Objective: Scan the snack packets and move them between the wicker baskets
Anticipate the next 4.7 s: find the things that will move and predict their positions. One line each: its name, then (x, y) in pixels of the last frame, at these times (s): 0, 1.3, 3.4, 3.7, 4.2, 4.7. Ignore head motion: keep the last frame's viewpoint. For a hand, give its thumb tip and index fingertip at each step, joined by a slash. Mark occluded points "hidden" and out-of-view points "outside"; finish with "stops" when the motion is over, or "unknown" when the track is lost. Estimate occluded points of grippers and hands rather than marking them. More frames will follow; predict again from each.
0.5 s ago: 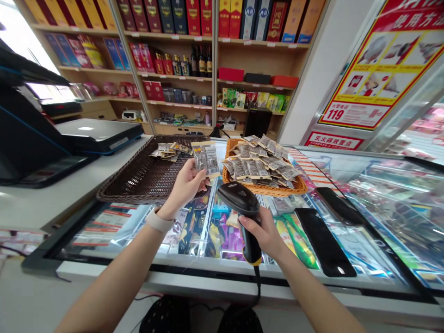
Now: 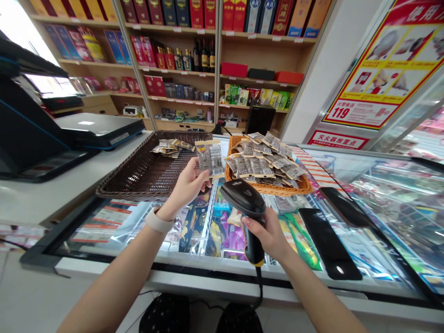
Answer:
clear snack packet with tan edges: (210, 159) (262, 130) hidden hidden hidden hidden
clear snack packet with tan edges: hidden hidden hidden (209, 157) (207, 178) (206, 178)
left hand: (213, 172)/(207, 165) (265, 130)/(256, 132) unknown

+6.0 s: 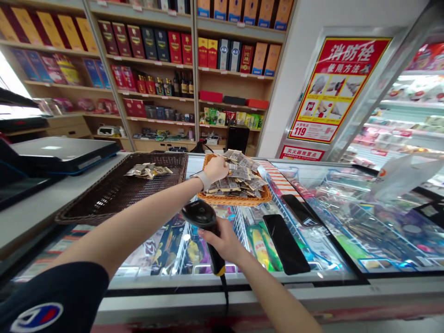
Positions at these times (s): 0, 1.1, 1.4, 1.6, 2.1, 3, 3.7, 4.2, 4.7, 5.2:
black handheld barcode scanner: (203, 222) (203, 223) (203, 222) (204, 223) (212, 217) (199, 235) (204, 232) (210, 221) (210, 216) (207, 215)
clear snack packet with tan edges: hidden hidden (160, 167) (162, 160) (178, 174) (160, 208) (161, 213) (161, 196) (242, 146) (237, 150)
right hand: (197, 234)/(205, 235) (197, 239)/(205, 238) (198, 238)/(207, 238) (199, 238)/(207, 239) (207, 230)/(212, 234) (194, 253)/(205, 253) (201, 246)/(210, 250) (205, 231)/(214, 239) (205, 224)/(213, 229) (201, 225)/(211, 229)

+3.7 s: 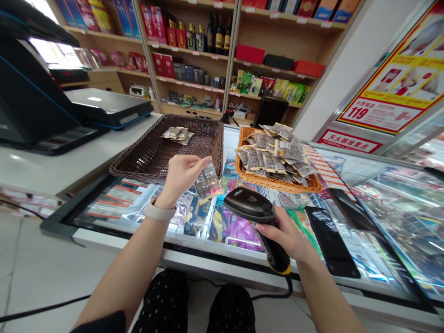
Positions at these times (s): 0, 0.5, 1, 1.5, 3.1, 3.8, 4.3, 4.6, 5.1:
black handheld barcode scanner: (255, 211) (257, 200) (256, 195) (253, 193) (252, 196) (254, 195) (257, 197) stops
clear snack packet with tan edges: (207, 181) (212, 163) (322, 113) (295, 122) (288, 137) stops
clear snack packet with tan edges: hidden hidden hidden hidden (179, 133) (192, 141) (207, 148) (218, 154) (215, 147)
left hand: (211, 159)/(204, 175) (202, 140)/(201, 157) (309, 106)/(304, 111) (287, 116)/(286, 119) (183, 134)/(172, 134) unknown
right hand: (252, 226)/(259, 231) (253, 210)/(259, 219) (251, 202)/(257, 208) (247, 203)/(254, 208) (249, 202)/(250, 210) (250, 203)/(251, 209) (253, 206)/(255, 213) (257, 210)/(253, 214) (258, 212)/(261, 219)

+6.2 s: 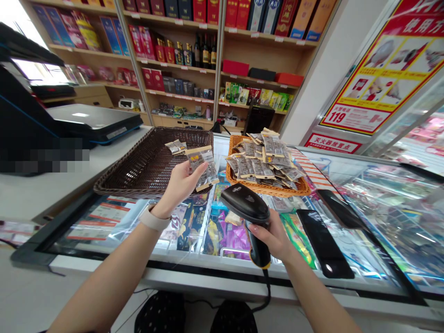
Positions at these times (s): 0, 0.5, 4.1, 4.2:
black handheld barcode scanner: (249, 210) (248, 208) (240, 210) (241, 211)
clear snack packet with tan edges: (174, 146) (174, 146) (185, 137) (186, 134)
left hand: (208, 164)/(206, 167) (208, 163)/(206, 166) (184, 139)/(180, 137) (184, 137)/(181, 134)
right hand: (245, 227)/(254, 234) (244, 226)/(253, 231) (236, 225)/(244, 227) (237, 225)/(244, 227)

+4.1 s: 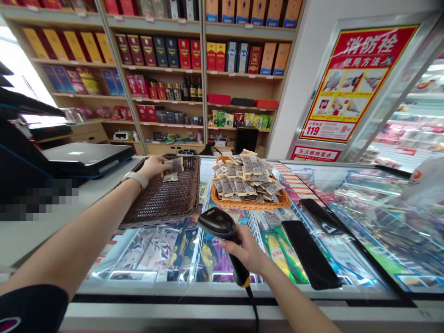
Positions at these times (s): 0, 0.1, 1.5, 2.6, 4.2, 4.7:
black handheld barcode scanner: (222, 229) (223, 230) (225, 229) (222, 226) (224, 226) (232, 220)
clear snack packet with tan edges: (174, 165) (175, 163) (189, 192) (248, 152) hidden hidden
clear snack packet with tan edges: (171, 177) (171, 177) (171, 177) (171, 177) (179, 161) (195, 174)
left hand: (173, 167)/(168, 166) (172, 166)/(169, 164) (190, 188)/(186, 178) (247, 148)/(240, 141) (181, 165)/(181, 164) (197, 183)/(192, 176)
right hand: (218, 245)/(227, 247) (218, 245)/(227, 246) (220, 245)/(229, 247) (217, 242)/(225, 242) (219, 240)/(226, 241) (227, 230)/(227, 235)

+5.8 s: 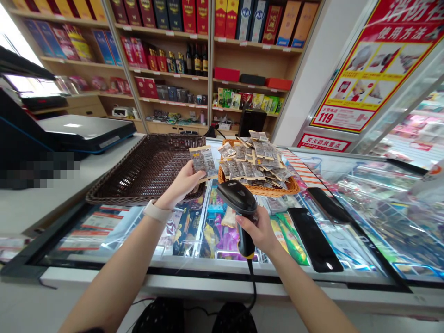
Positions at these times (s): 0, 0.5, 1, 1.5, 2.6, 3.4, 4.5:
black handheld barcode scanner: (240, 203) (237, 202) (235, 203) (236, 200) (235, 201) (237, 202) (262, 203)
clear snack packet with tan edges: (203, 162) (202, 156) (222, 132) (230, 138) hidden hidden hidden
left hand: (207, 174)/(206, 165) (204, 162)/(194, 166) (217, 133)/(213, 141) (230, 140)/(227, 139) (239, 146)/(239, 143) (197, 183)/(200, 176) (233, 179)/(230, 178)
right hand: (233, 217)/(238, 223) (231, 212)/(233, 216) (230, 210)/(233, 215) (230, 212)/(237, 217) (230, 212)/(237, 217) (233, 208)/(233, 214) (260, 210)/(255, 215)

